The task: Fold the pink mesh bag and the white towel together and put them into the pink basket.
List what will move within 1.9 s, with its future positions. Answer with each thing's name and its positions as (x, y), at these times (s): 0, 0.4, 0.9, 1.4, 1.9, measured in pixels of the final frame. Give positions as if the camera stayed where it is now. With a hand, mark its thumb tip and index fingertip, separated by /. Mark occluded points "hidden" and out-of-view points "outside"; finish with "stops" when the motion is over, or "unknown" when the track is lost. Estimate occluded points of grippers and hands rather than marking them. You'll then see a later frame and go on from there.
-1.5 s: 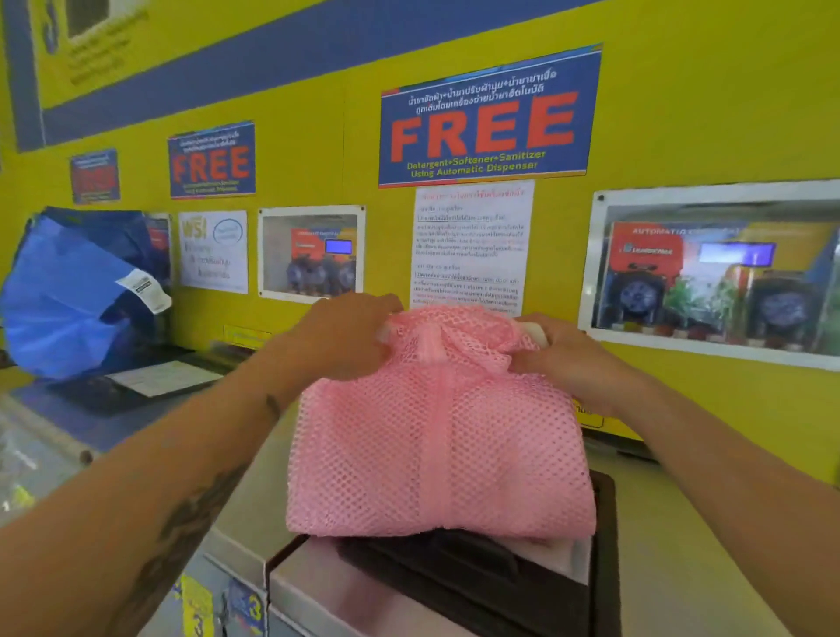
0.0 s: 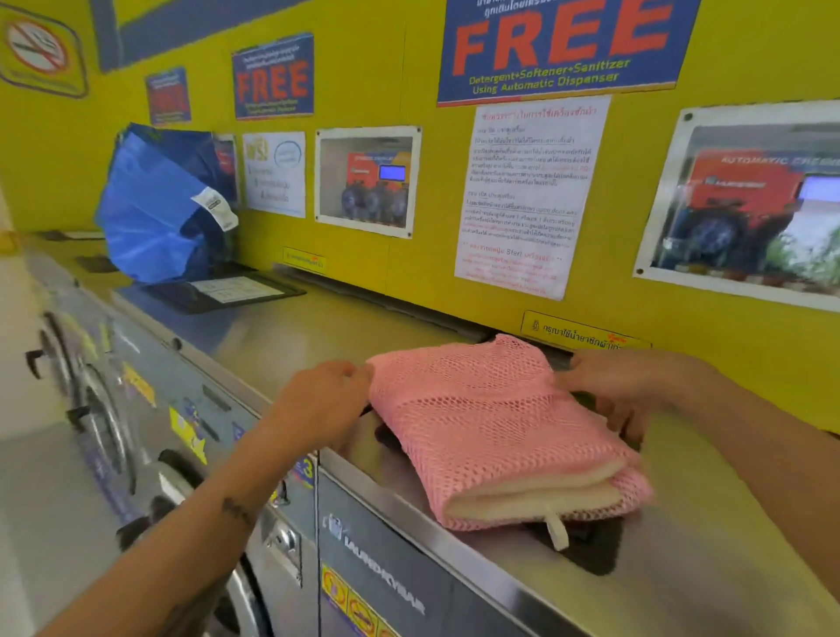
pink mesh bag with white towel: (501, 431) (498, 436) outside outside outside
left hand: (382, 369)/(374, 381) (416, 420)/(426, 359) outside outside outside
right hand: (543, 383)/(563, 365) (514, 405)/(518, 344) (179, 618)/(205, 512) outside outside

